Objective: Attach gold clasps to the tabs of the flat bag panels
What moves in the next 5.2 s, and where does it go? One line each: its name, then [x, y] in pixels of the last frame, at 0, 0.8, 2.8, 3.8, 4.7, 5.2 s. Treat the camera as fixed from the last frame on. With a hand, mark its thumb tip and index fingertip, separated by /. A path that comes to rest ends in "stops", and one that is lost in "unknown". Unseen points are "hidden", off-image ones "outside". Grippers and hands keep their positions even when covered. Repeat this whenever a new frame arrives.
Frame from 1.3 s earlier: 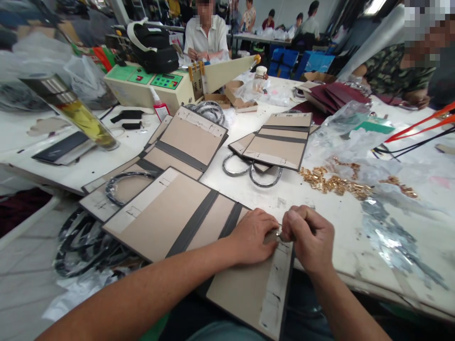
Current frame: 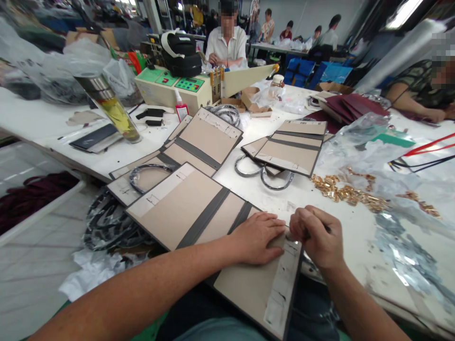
beige bag panel with black stripes and handle: [222, 229] [221, 232] [222, 212] [218, 227] stops
wooden-handled hand tool: [307, 231] [322, 234] hidden [378, 277] [304, 258] [333, 269]
small silver metal plate: hidden hidden [378, 211] [333, 242] [286, 257] [286, 259]
left hand: [284, 251]/[291, 230] [272, 319]/[289, 267] [272, 266]/[283, 260] [264, 309]/[287, 267] stops
right hand: [304, 207]/[310, 233] [315, 211]/[315, 234] [376, 212]/[373, 209] [340, 240]/[338, 242] [290, 257]/[286, 256] [367, 244]/[367, 268]

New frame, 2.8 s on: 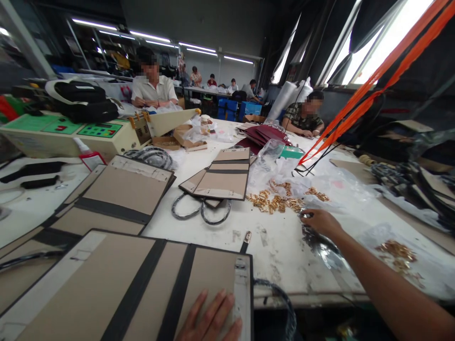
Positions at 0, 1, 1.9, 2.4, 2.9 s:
beige bag panel with black stripes and handle: [156, 292] [150, 321] [151, 321] [152, 318] [153, 316]
wooden-handled hand tool: hidden [312, 294] [258, 305] [271, 319] [254, 327]
small silver metal plate: [303, 217] [274, 273] [241, 316] [241, 320] [241, 320]
left hand: [232, 338]/[239, 322] outside/[243, 334] outside/[244, 334] outside/[244, 332] outside/[244, 335]
right hand: [302, 218]/[301, 215] [278, 268]/[280, 268] [246, 313]/[242, 313] [285, 275]/[293, 302] [267, 294]/[268, 323]

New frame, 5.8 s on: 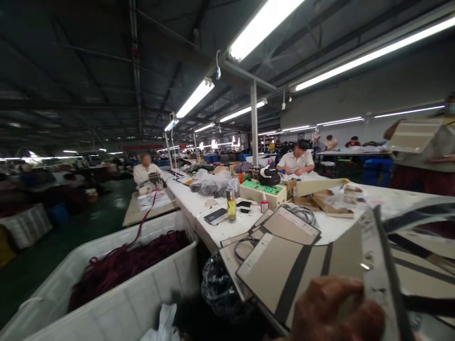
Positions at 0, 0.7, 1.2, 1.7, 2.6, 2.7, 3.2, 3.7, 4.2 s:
beige bag panel with black stripes and handle: [320, 279] outside outside outside outside outside outside outside outside
wooden-handled hand tool: hidden hidden [423, 331] outside outside outside outside outside outside
small silver metal plate: [368, 260] [382, 340] outside outside outside outside outside outside outside
left hand: outside/[380, 312] [304, 261]/[290, 218] outside outside outside outside outside outside outside

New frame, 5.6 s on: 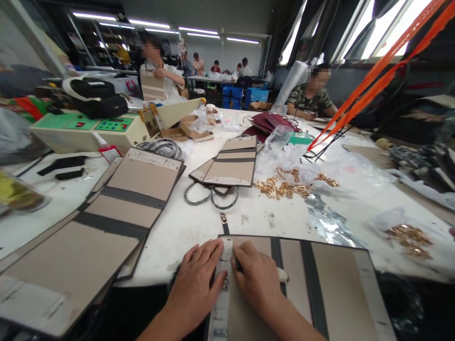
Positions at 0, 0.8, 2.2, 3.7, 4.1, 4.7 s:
beige bag panel with black stripes and handle: [297, 294] [297, 284] [291, 302] hidden hidden [226, 253]
wooden-handled hand tool: [277, 275] [279, 269] [264, 243] hidden hidden hidden
small silver metal plate: [225, 281] [226, 281] [221, 292] hidden hidden hidden
left hand: [221, 270]/[225, 245] [221, 268]/[227, 244] [224, 279]/[224, 248] unknown
right hand: [238, 260]/[232, 254] [238, 261]/[232, 251] [250, 244]/[254, 250] unknown

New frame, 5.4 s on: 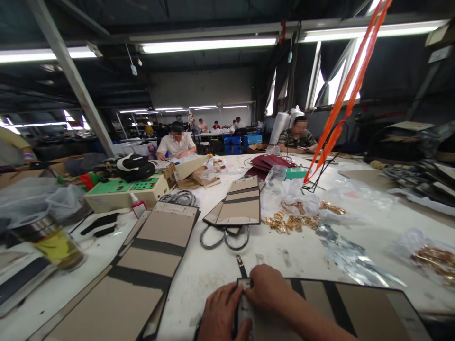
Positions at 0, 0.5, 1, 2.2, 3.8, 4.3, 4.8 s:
beige bag panel with black stripes and handle: [323, 317] [323, 322] outside outside outside [316, 325] [312, 319]
wooden-handled hand tool: hidden hidden hidden [301, 324] [275, 277] [249, 284] [242, 282]
left hand: [242, 321]/[243, 288] [243, 324]/[244, 289] [249, 317]/[248, 291] [249, 297]/[249, 293] [248, 295]/[242, 298] stops
right hand: [249, 288]/[253, 284] [252, 288]/[251, 289] [252, 291]/[255, 300] [257, 293]/[258, 296] [266, 254]/[275, 273] [253, 249]/[263, 272] [238, 257]/[251, 280]

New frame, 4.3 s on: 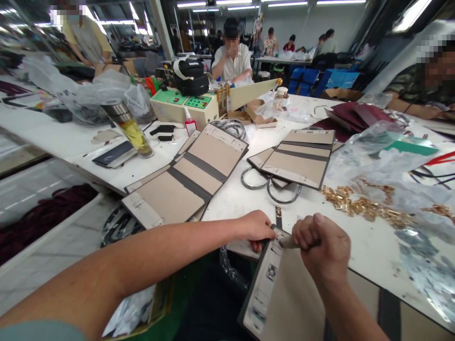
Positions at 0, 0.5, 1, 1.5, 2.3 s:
wooden-handled hand tool: [299, 240] [291, 234] [287, 237] [291, 234] [321, 235]
right hand: [321, 210]/[325, 239] [296, 209]/[303, 238] [280, 215]/[288, 243] [297, 214]/[302, 244] [301, 227]/[303, 236]

